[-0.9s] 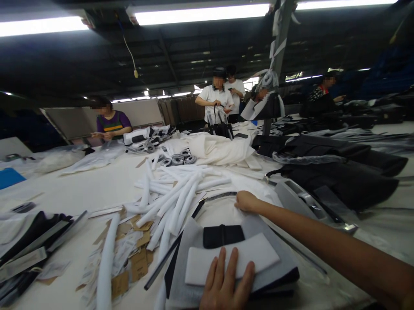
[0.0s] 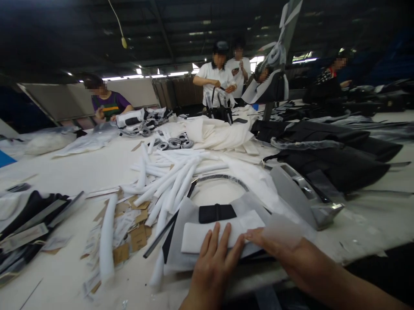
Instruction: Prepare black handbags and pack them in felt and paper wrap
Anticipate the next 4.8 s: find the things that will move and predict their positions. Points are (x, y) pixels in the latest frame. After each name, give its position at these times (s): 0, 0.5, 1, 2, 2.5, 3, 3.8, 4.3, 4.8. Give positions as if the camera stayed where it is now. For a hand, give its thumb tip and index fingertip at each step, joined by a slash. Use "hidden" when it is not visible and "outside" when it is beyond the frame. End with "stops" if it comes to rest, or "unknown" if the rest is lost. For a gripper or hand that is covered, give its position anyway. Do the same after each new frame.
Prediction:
translucent wrapping strip: (279, 231) (269, 281) (269, 283) (269, 282) (265, 285) (276, 283) (269, 270) (265, 263) (270, 301)
left hand: (235, 253)/(244, 237) (233, 253)/(249, 240) (234, 253)/(249, 239) (248, 248)/(248, 236) (248, 248)/(248, 235) (250, 247)/(253, 232) (251, 246)/(254, 234) (251, 250)/(254, 234) (248, 248)/(253, 233)
right hand: (270, 253)/(249, 238) outside (266, 248)/(251, 234) (277, 270)/(263, 254) outside/(267, 307) (273, 242)/(257, 229) unknown

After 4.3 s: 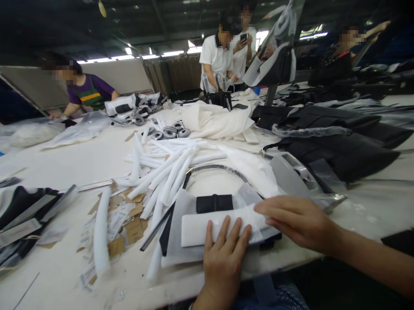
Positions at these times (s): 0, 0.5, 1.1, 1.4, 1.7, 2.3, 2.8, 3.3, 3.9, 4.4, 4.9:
translucent wrapping strip: (262, 258) (265, 290) (264, 292) (266, 291) (267, 271) (254, 233) (255, 229) stops
small piece of clear tape: hidden hidden hidden hidden hidden hidden hidden hidden (330, 171) (347, 215) (330, 222)
right hand: (266, 223)/(251, 214) (273, 296)/(258, 289) outside outside (284, 264)/(259, 263) (245, 216)/(244, 220) (244, 214)/(243, 207) (285, 185)/(282, 181) (349, 173)/(330, 181) (356, 211)/(343, 212) (347, 230)/(336, 229)

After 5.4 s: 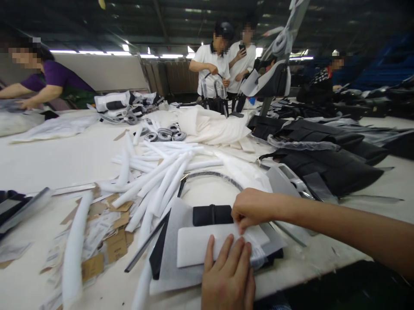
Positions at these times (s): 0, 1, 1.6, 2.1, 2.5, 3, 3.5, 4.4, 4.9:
black handbag with white foam and paper wrap: (217, 241) (218, 242) (215, 242) (220, 240) (220, 238) (207, 214) (186, 202) (174, 194) (203, 195)
translucent wrapping strip: (254, 246) (253, 247) (247, 247) (254, 238) (252, 244) (224, 205) (193, 189) (183, 171) (227, 178)
left hand: (255, 265)/(253, 245) (254, 266)/(254, 246) (248, 282)/(250, 252) (178, 269)/(197, 250) (175, 268)/(196, 249) (173, 256)/(179, 237) (179, 245)/(158, 231) (159, 234)/(142, 216) (174, 235)/(175, 220)
right hand: (241, 233)/(240, 226) (237, 230)/(218, 195) (249, 269)/(237, 242) (257, 286)/(241, 276) outside/(227, 296) (213, 306)/(209, 296) (202, 270)/(197, 256) (240, 212)/(233, 215) unknown

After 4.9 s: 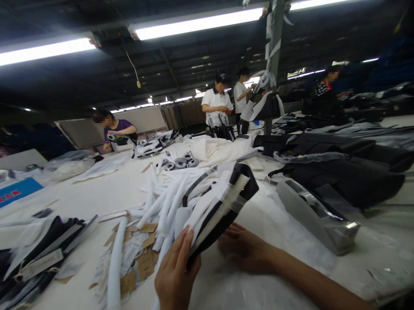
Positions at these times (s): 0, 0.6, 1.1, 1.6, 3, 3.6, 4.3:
black handbag with white foam and paper wrap: (212, 211) (244, 244) (249, 251) (254, 250) (255, 246) (257, 246) (260, 245)
translucent wrapping strip: (230, 195) (257, 223) (284, 251) (292, 249) (279, 229) stops
translucent wrapping strip: hidden hidden hidden hidden outside outside (241, 300)
left hand: (191, 248)/(191, 231) (227, 279)/(241, 267) (235, 293)/(244, 281) (242, 292)/(249, 279) (230, 296)/(234, 275) (230, 298)/(236, 274) (233, 292)/(242, 275)

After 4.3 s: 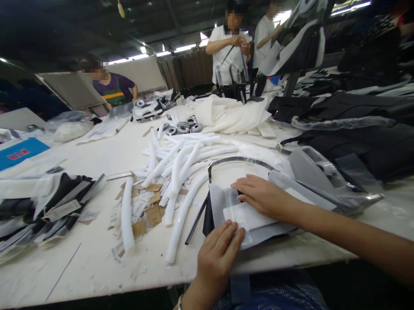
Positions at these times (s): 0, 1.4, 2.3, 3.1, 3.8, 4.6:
black handbag with white foam and paper wrap: (267, 209) (254, 203) (260, 210) (253, 208) (252, 205) hidden
translucent wrapping strip: (241, 250) (240, 257) (248, 280) (232, 221) (234, 213) hidden
left hand: (234, 244)/(245, 232) (233, 240)/(242, 228) (233, 238)/(243, 228) (230, 237)/(236, 230) (237, 242)/(237, 227) unknown
right hand: (239, 197)/(231, 190) (248, 233)/(234, 229) outside (236, 209)/(225, 212) (225, 201)/(223, 192) (347, 174)/(344, 183)

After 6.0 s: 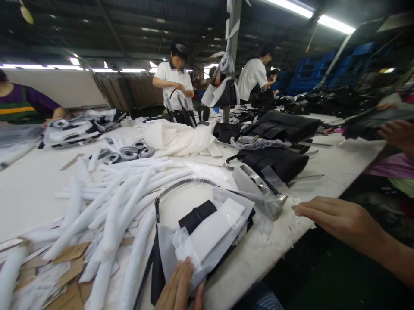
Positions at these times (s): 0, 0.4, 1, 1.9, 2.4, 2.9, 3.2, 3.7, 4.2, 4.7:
black handbag with white foam and paper wrap: hidden (198, 241) (201, 236) (205, 232) (207, 232) (208, 237) (206, 236) (205, 240) (209, 235) (183, 226)
translucent wrapping strip: hidden (181, 251) (184, 256) (184, 250) (187, 251) (187, 254) (187, 254) (184, 257) (191, 260) hidden
small piece of clear tape: (293, 211) (192, 249) (181, 250) (177, 228) (180, 241) (179, 241) (179, 241) hidden hidden hidden
right hand: (308, 216)/(293, 214) (194, 252)/(203, 249) (179, 249)/(183, 235) (171, 236)/(176, 225) (178, 250)/(180, 232) (176, 249)/(181, 236) (177, 249)/(181, 237) (202, 217)/(200, 205) (231, 239)/(227, 215) (210, 216)/(204, 203)

